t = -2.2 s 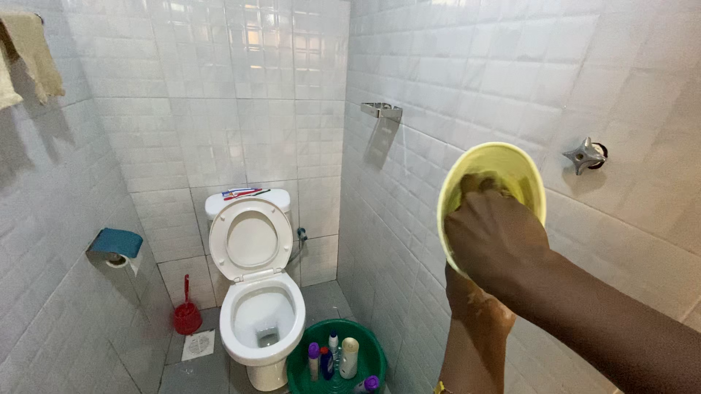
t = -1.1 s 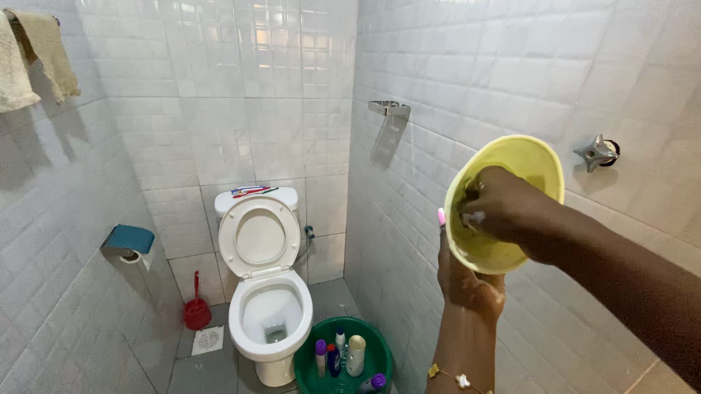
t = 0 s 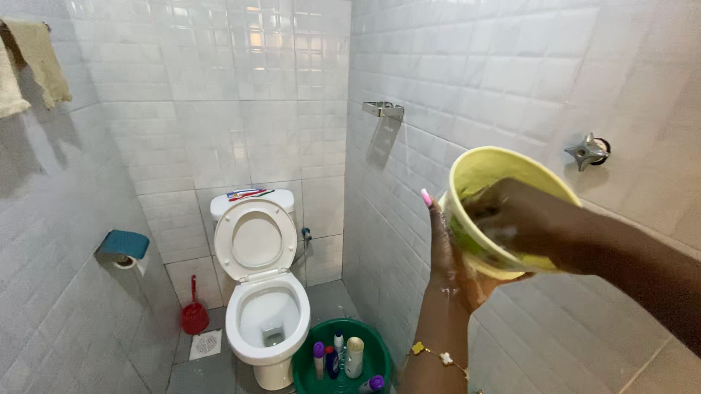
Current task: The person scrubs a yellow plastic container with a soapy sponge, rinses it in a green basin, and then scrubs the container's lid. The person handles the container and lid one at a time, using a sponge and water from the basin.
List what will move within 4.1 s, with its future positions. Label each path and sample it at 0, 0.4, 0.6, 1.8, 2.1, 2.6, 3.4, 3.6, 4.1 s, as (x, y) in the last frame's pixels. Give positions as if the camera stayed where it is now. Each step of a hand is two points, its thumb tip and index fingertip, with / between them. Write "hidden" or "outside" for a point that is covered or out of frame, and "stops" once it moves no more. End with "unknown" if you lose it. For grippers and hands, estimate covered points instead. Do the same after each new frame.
yellow plastic container: (506, 213) (503, 206) (495, 199) (492, 178) (495, 172) (496, 167) (528, 162) (536, 158) (539, 161)
soapy green sponge: (473, 211) (467, 202) (468, 191) (480, 174) (466, 184) (476, 185) (485, 189) (490, 178) (490, 187)
left hand: (416, 202)/(487, 187) (437, 202)/(507, 199) (441, 203)/(509, 199) (441, 193)/(491, 179) (429, 175)/(487, 158) (440, 163)/(490, 152) (478, 164)/(512, 159) (480, 162)/(514, 159) (477, 150)/(521, 154)
right hand: (471, 240)/(464, 238) (483, 247)/(483, 239) (478, 241)/(482, 235) (472, 224)/(480, 219) (470, 216)/(474, 213) (512, 214)/(496, 205) (504, 230)/(501, 226) (506, 215)/(506, 216) (502, 224)/(502, 223)

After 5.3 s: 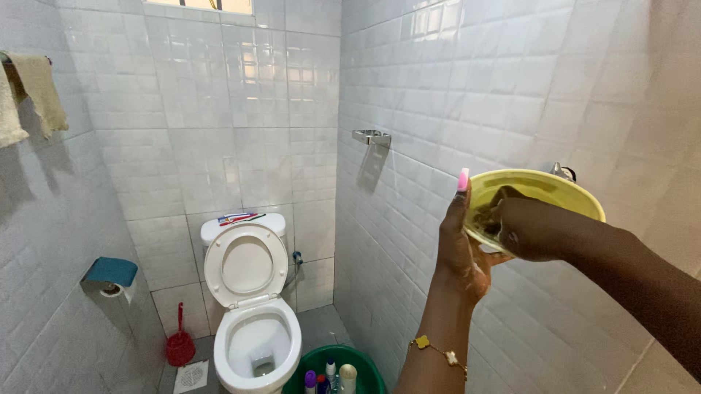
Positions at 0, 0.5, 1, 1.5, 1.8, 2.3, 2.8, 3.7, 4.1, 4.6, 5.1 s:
yellow plastic container: (530, 206) (533, 207) (528, 206) (531, 210) (530, 208) (528, 206) (542, 207) (512, 213) (512, 211) (521, 214) (529, 218)
soapy green sponge: (486, 218) (493, 225) (490, 216) (488, 215) (496, 230) (489, 218) (514, 198) (477, 209) (478, 218) (494, 208) (493, 222)
left hand: (460, 186)/(493, 183) (459, 187)/(490, 189) (455, 185)/(488, 186) (464, 185)/(489, 181) (464, 182)/(483, 182) (472, 175)/(488, 174) (492, 180)/(497, 178) (443, 183)/(482, 180) (450, 186)/(476, 181) (463, 189)/(478, 190) (480, 189)/(479, 180)
right hand: (509, 236)/(506, 232) (506, 238)/(510, 236) (500, 228)/(501, 227) (506, 239)/(504, 235) (509, 234)/(516, 231) (516, 238)/(503, 231) (526, 249)/(523, 245) (492, 230)/(485, 234) (490, 242)/(486, 234) (496, 246)/(500, 241) (491, 231)/(504, 228)

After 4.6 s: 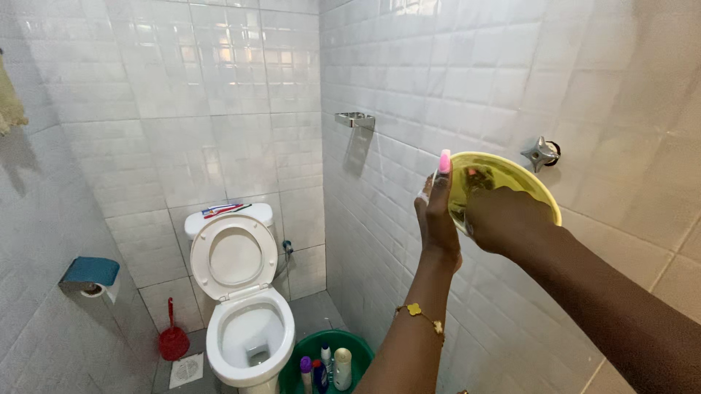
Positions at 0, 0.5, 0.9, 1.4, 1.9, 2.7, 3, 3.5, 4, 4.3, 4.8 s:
yellow plastic container: (501, 190) (507, 194) (488, 189) (480, 190) (490, 192) (498, 185) (503, 182) (501, 199) (504, 188) stops
soapy green sponge: (474, 186) (474, 200) (451, 180) (491, 191) (486, 205) (464, 179) (481, 171) (467, 210) (474, 187) (471, 180) (472, 190)
left hand: (441, 167)/(458, 169) (458, 166)/(458, 157) (422, 174)/(446, 171) (424, 170)/(439, 169) (446, 169)/(451, 163) (434, 165)/(452, 159) (449, 169)/(458, 166) (444, 168)/(460, 166) (444, 165)/(463, 156) (447, 162)/(451, 156) (457, 159)/(455, 152)
right hand: (478, 224)/(481, 219) (472, 210)/(485, 205) (461, 183)/(462, 201) (503, 182)/(508, 170) (499, 223)/(497, 207) (460, 209)/(463, 214) (479, 218)/(478, 219) (482, 225)/(484, 223) (477, 199)/(473, 203) (461, 202)/(455, 210) (483, 222)/(479, 217)

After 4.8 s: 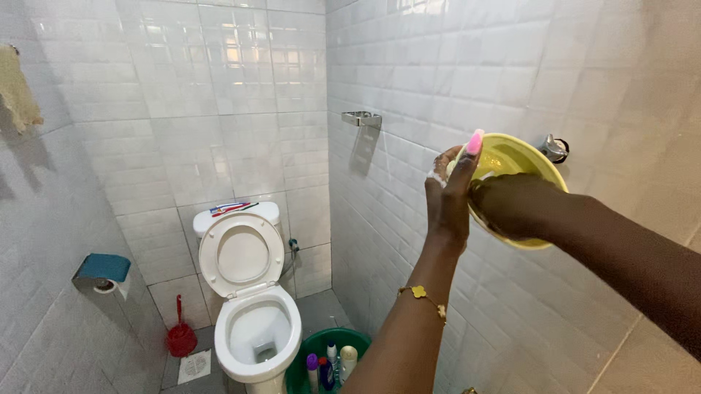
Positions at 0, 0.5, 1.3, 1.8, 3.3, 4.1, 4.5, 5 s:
yellow plastic container: (512, 186) (499, 182) (497, 184) (505, 183) (526, 193) (513, 185) (522, 184) (508, 192)
soapy green sponge: (482, 186) (481, 200) (479, 210) (489, 190) (496, 205) (480, 216) (473, 214) (465, 210)
left hand: (467, 154)/(466, 148) (463, 155)/(454, 144) (458, 147)/(467, 152) (461, 212)/(465, 197) (487, 193)/(487, 175) (478, 180)/(479, 176) (475, 184)/(482, 186) (442, 181)/(477, 177)
right hand: (494, 218)/(490, 214) (497, 236)/(507, 233) (502, 237)/(480, 204) (485, 215)/(498, 188) (493, 231)/(500, 227) (499, 258)/(488, 229) (490, 228)/(487, 220) (483, 253)/(468, 220)

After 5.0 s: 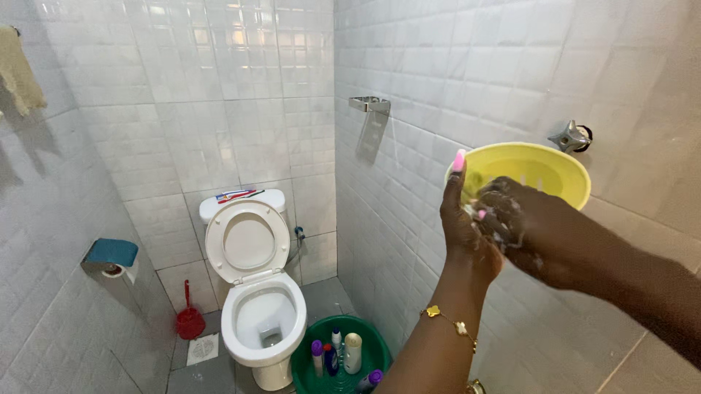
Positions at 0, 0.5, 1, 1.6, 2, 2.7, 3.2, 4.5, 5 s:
yellow plastic container: (521, 182) (525, 183) (507, 186) (499, 200) (488, 196) (542, 199) (532, 187) (531, 197) (511, 181)
soapy green sponge: (475, 200) (479, 194) (476, 213) (551, 184) (557, 169) (487, 187) (484, 178) (573, 158) (568, 139)
left hand: (453, 170)/(489, 166) (462, 166)/(482, 165) (466, 145)/(462, 169) (448, 179)/(480, 192) (442, 181)/(467, 182) (467, 191)/(488, 193) (457, 172)/(491, 177) (546, 232)/(480, 172) (517, 196)/(472, 179)
right hand: (493, 245)/(478, 210) (474, 218)/(473, 213) (489, 233)/(485, 231) (544, 192)/(512, 173) (583, 151)/(585, 154) (485, 213)/(474, 182) (486, 207)/(476, 173) (562, 142)/(564, 145) (548, 140)/(574, 79)

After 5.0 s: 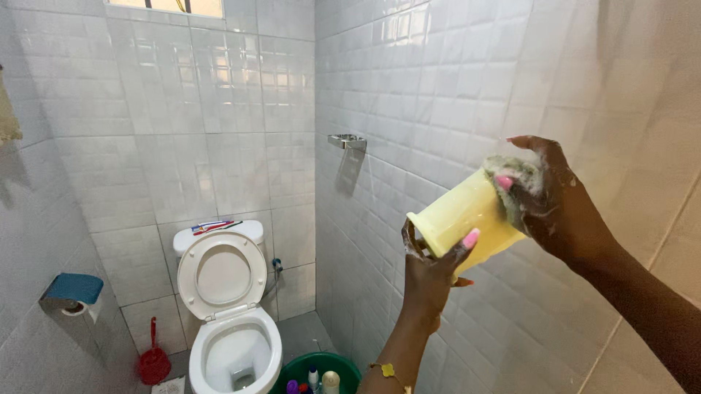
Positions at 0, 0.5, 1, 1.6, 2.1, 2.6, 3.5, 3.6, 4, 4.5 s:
yellow plastic container: (471, 222) (473, 221) (478, 220) (495, 234) (507, 225) (505, 231) (476, 237) (476, 242) (495, 219) (473, 217)
soapy green sponge: (515, 186) (524, 195) (519, 172) (511, 185) (466, 206) (465, 208) (478, 207) (502, 195) (466, 219) (469, 226)
left hand: (475, 237)/(437, 218) (486, 257)/(438, 203) (474, 225)/(436, 209) (514, 269)/(468, 211) (505, 260)/(464, 222) (503, 273)/(456, 214) (488, 246)/(439, 227) (487, 236)/(447, 230) (415, 206)/(452, 225) (412, 208)/(453, 223)
right hand: (498, 187)/(516, 135) (510, 172)/(514, 165) (502, 171)/(515, 127) (512, 186)/(527, 175) (459, 238)/(448, 195) (468, 230)/(455, 200) (487, 224)/(458, 198) (506, 208)/(490, 181) (448, 284)/(445, 215) (470, 252)/(452, 226)

